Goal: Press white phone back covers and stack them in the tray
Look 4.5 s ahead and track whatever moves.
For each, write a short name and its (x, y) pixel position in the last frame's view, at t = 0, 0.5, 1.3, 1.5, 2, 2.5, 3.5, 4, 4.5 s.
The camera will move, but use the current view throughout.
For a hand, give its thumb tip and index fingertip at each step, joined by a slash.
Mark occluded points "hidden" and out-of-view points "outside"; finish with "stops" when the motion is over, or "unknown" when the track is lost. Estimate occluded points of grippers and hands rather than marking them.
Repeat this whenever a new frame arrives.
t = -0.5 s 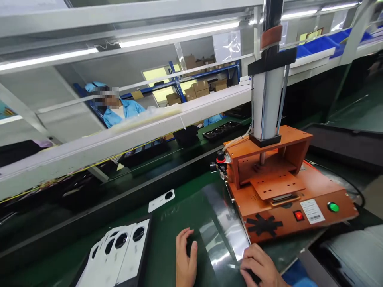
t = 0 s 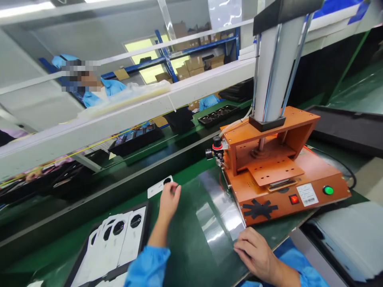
white phone back cover: (158, 187) (174, 205) (209, 246) (208, 248) (208, 248) (208, 247) (197, 239) (225, 245) (261, 251)
right hand: (242, 247)/(236, 248) (241, 245)/(237, 247) (207, 225)/(208, 228) (202, 222)/(203, 225) (200, 230)/(202, 234) (200, 227)/(203, 231) unknown

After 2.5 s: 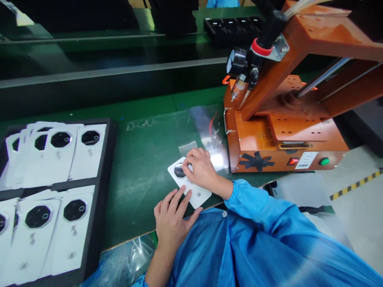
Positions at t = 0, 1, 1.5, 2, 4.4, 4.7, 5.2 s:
white phone back cover: (310, 147) (310, 147) (310, 147) (310, 147) (271, 208) (276, 194) (282, 192)
white phone back cover: (190, 183) (180, 178) (215, 188) (251, 199) hidden (301, 143) (301, 143)
left hand: (198, 206)/(192, 191) (193, 201)/(188, 177) (162, 187)/(171, 171) (199, 168)/(198, 167) (244, 205)/(248, 208) (247, 194)/(246, 196) (250, 193)/(247, 193)

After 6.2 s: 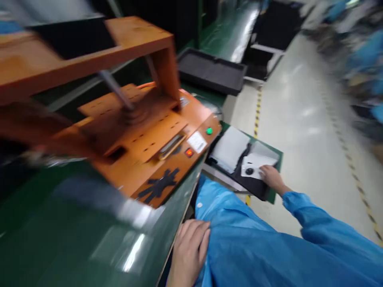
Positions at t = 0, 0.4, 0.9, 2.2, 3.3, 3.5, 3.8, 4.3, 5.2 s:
white phone back cover: hidden hidden hidden hidden hidden hidden outside (116, 274) (117, 272)
small clear plastic film: hidden hidden (97, 245) (121, 267) (116, 275) (109, 272) (86, 268) (95, 270) (100, 266)
left hand: (204, 235)/(210, 227) (136, 267)/(122, 255) (95, 260)/(86, 254) outside unknown
right hand: (260, 173)/(258, 171) (193, 213)/(184, 217) (87, 245)/(89, 244) (135, 252)/(128, 260) (131, 256)/(126, 262) (118, 261)/(120, 262) (92, 253)/(98, 252) (96, 264)/(102, 264) (98, 254)/(105, 254)

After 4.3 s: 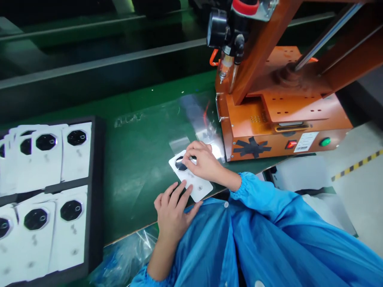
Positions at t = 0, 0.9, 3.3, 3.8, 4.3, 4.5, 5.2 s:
white phone back cover: (290, 126) (290, 126) (290, 126) (290, 126) (298, 117) (267, 162) (262, 189)
white phone back cover: (191, 176) (191, 176) (367, 184) (362, 184) (345, 136) (316, 112) (291, 114)
left hand: (198, 200)/(192, 187) (198, 198)/(192, 186) (269, 137)/(254, 136) (287, 131)/(262, 124) (315, 110)/(294, 109) (270, 168)/(258, 167) (243, 189)/(245, 195)
right hand: (184, 160)/(186, 163) (185, 156)/(187, 159) (364, 212)/(372, 206) (361, 210)/(370, 204) (344, 164)/(341, 154) (316, 131)/(307, 122) (295, 127)/(282, 122)

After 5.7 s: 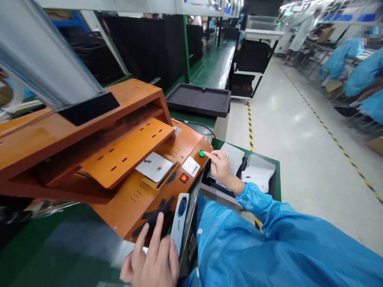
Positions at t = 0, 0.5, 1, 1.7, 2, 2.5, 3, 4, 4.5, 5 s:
white phone back cover: (180, 223) (209, 224) (256, 185) (232, 203) stops
right hand: (213, 160)/(204, 153) (211, 225)/(203, 212) (258, 190)/(258, 189) (194, 249)/(185, 256) outside outside outside outside outside outside

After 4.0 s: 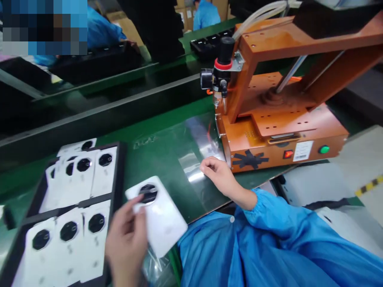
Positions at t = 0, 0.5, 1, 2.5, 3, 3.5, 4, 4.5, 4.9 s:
white phone back cover: (154, 210) (199, 192) (198, 191) (195, 191) (211, 184) (310, 190) (352, 187) (356, 185) (350, 182)
small clear plastic film: (195, 171) (192, 176) (188, 179) hidden hidden hidden hidden hidden hidden
right hand: (200, 167)/(201, 171) (199, 169)/(198, 171) (191, 177)/(191, 180) (213, 211)/(200, 200) (238, 202)/(226, 193) (347, 225)/(336, 213) outside/(377, 213) outside/(380, 209) (381, 219)/(369, 205)

